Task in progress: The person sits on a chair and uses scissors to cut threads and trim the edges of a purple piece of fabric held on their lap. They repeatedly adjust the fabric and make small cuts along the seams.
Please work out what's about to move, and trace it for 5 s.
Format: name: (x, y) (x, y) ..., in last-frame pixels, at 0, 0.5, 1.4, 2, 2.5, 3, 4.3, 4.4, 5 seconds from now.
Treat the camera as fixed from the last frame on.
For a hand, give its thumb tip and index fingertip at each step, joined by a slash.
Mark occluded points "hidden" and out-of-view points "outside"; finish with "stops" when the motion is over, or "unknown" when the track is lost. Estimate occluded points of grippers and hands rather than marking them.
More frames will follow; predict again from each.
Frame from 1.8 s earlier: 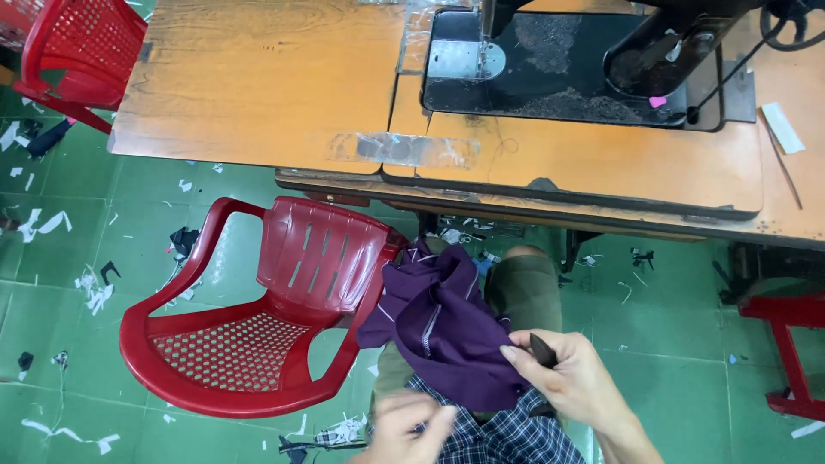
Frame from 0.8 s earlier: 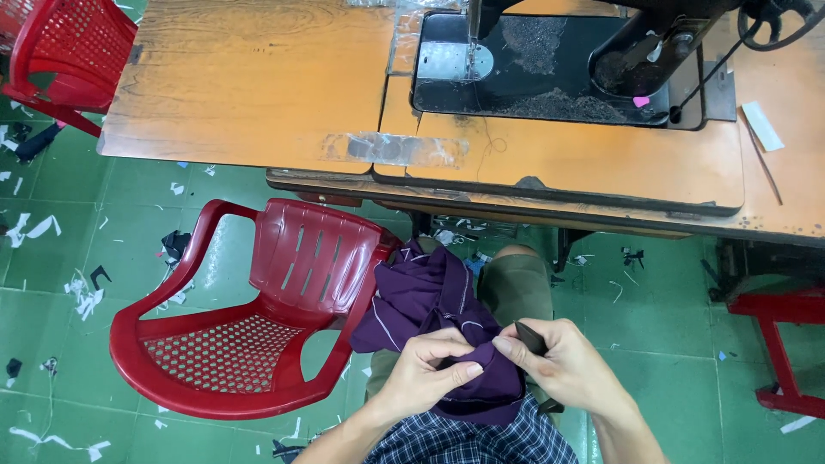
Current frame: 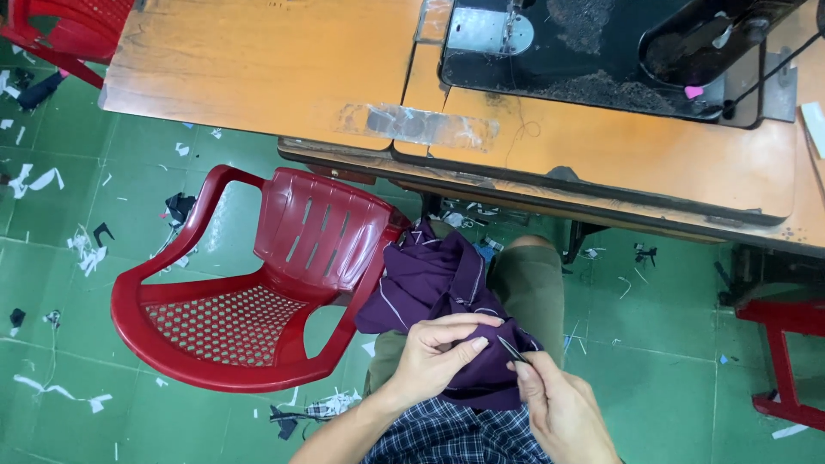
purple fabric garment: (445, 307) (445, 307) (444, 307) (440, 310) (438, 302) (424, 283) (434, 291) (434, 303) (441, 302)
large black tailor scissors: (528, 366) (518, 364) (518, 365) (547, 357) (573, 195) (592, 134) (614, 137) stops
left hand: (486, 342)/(497, 332) (486, 341)/(500, 328) (485, 345)/(498, 337) (478, 345)/(490, 337) (456, 334)/(462, 335) (454, 306)/(466, 303) (477, 326)/(483, 324) (465, 308)/(477, 307) (458, 333)/(478, 341)
right hand: (520, 368)/(513, 368) (509, 371)/(513, 373) (505, 371)/(509, 376) (534, 360)/(528, 358) (562, 185)/(568, 180) (519, 119)/(521, 102) (477, 420)/(521, 293) (444, 404)/(488, 352) (521, 336)/(521, 330)

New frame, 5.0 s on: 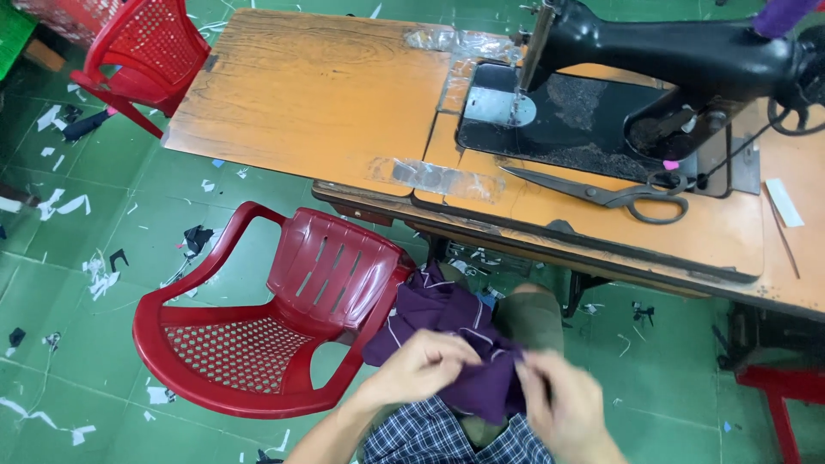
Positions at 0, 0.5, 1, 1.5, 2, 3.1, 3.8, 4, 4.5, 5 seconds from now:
purple fabric garment: (451, 333) (466, 357) (462, 343) (473, 345) (470, 352) (453, 339) stops
left hand: (466, 359)/(484, 370) (469, 373)/(482, 348) (437, 328)/(465, 320) (423, 315)/(439, 305) (483, 389)/(485, 369) (486, 372)/(488, 356) (493, 371)/(496, 357) (494, 370)/(496, 356) (498, 378)/(499, 370) (498, 374)/(499, 363)
right hand: (523, 369)/(523, 364) (483, 283)/(483, 267) (534, 371)/(527, 372) (579, 348)/(566, 356) (574, 348)/(559, 354) (506, 365)/(510, 350) (516, 371)/(520, 338) (503, 371)/(508, 360) (539, 358)/(551, 380) (514, 378)/(514, 366)

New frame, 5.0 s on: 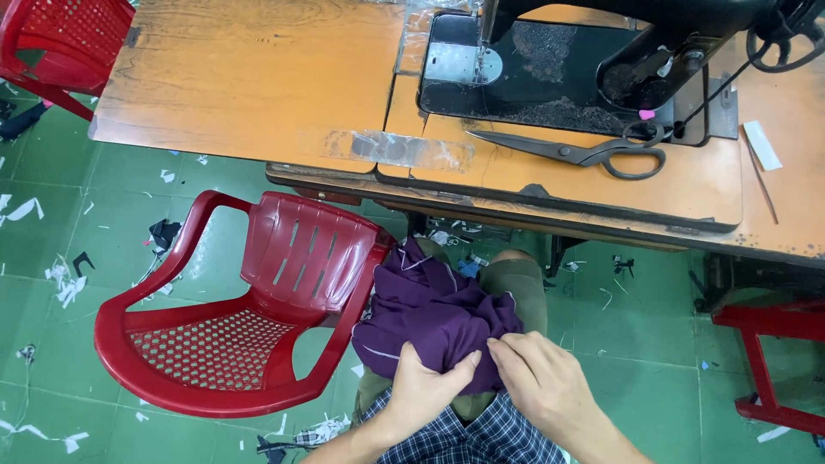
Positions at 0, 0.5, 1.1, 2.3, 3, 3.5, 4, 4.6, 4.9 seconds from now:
purple fabric garment: (436, 320) (435, 308) (435, 317) (452, 338) (440, 316) (438, 316) (443, 314) stops
left hand: (478, 351)/(478, 339) (463, 316)/(458, 326) (473, 344)/(473, 326) (457, 403)/(463, 374) (445, 314)/(455, 306) (436, 335)/(433, 364) (482, 353)/(482, 356) (455, 286)/(459, 294) (456, 292)/(461, 297)
right hand: (495, 353)/(494, 342) (476, 429)/(463, 434) (492, 349)/(496, 315) (471, 334)/(465, 310) (478, 349)/(492, 321) (502, 345)/(496, 344) (505, 359)/(500, 358) (503, 340)/(496, 336) (488, 324)/(488, 277)

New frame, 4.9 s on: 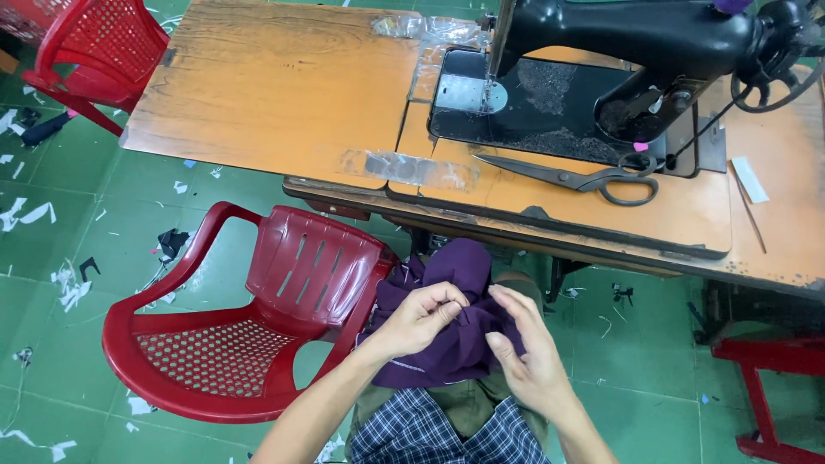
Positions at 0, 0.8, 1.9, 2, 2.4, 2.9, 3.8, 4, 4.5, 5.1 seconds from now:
purple fabric garment: (449, 322) (439, 315) (427, 311) (427, 312) (430, 317) (429, 331) stops
large black tailor scissors: (576, 180) (576, 180) (543, 204) (543, 249) (497, 372) (501, 384) (500, 382) (499, 384) (528, 374) (535, 366)
left hand: (461, 305)/(466, 310) (467, 329)/(470, 338) (420, 307)/(428, 301) (419, 306)/(429, 302) (450, 325)/(460, 314) (467, 353)/(480, 344) (467, 360)/(477, 345) (466, 360)/(476, 344) (450, 353)/(467, 344) (459, 375)/(468, 350)
right hand: (491, 335)/(492, 292) (498, 330)/(494, 339) (541, 202)/(544, 189) (558, 259)/(544, 248) (496, 378)/(493, 406) (500, 391)/(499, 422) (497, 391)/(501, 420) (497, 391)/(505, 422) (497, 368)/(496, 380) (500, 362)/(497, 368)

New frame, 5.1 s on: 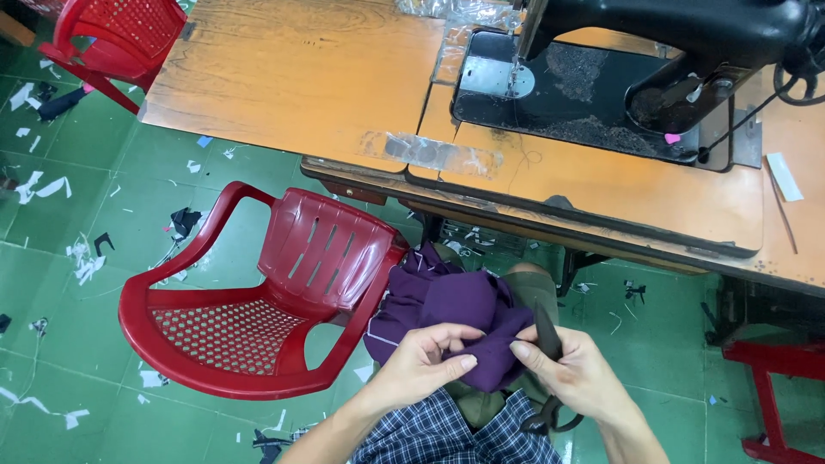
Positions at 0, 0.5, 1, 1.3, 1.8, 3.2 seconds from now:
large black tailor scissors: (552, 356) (545, 382) (560, 378) (560, 378) (566, 396) (541, 375)
left hand: (474, 361)/(482, 336) (493, 361)/(507, 348) (509, 369)/(521, 372) (515, 362)/(507, 387) (518, 354)/(512, 390) (499, 341)/(494, 366)
right hand: (515, 349)/(511, 356) (510, 371)/(510, 352) (524, 369)/(519, 370) (522, 374)/(522, 374) (530, 371)/(536, 355) (505, 371)/(502, 344)

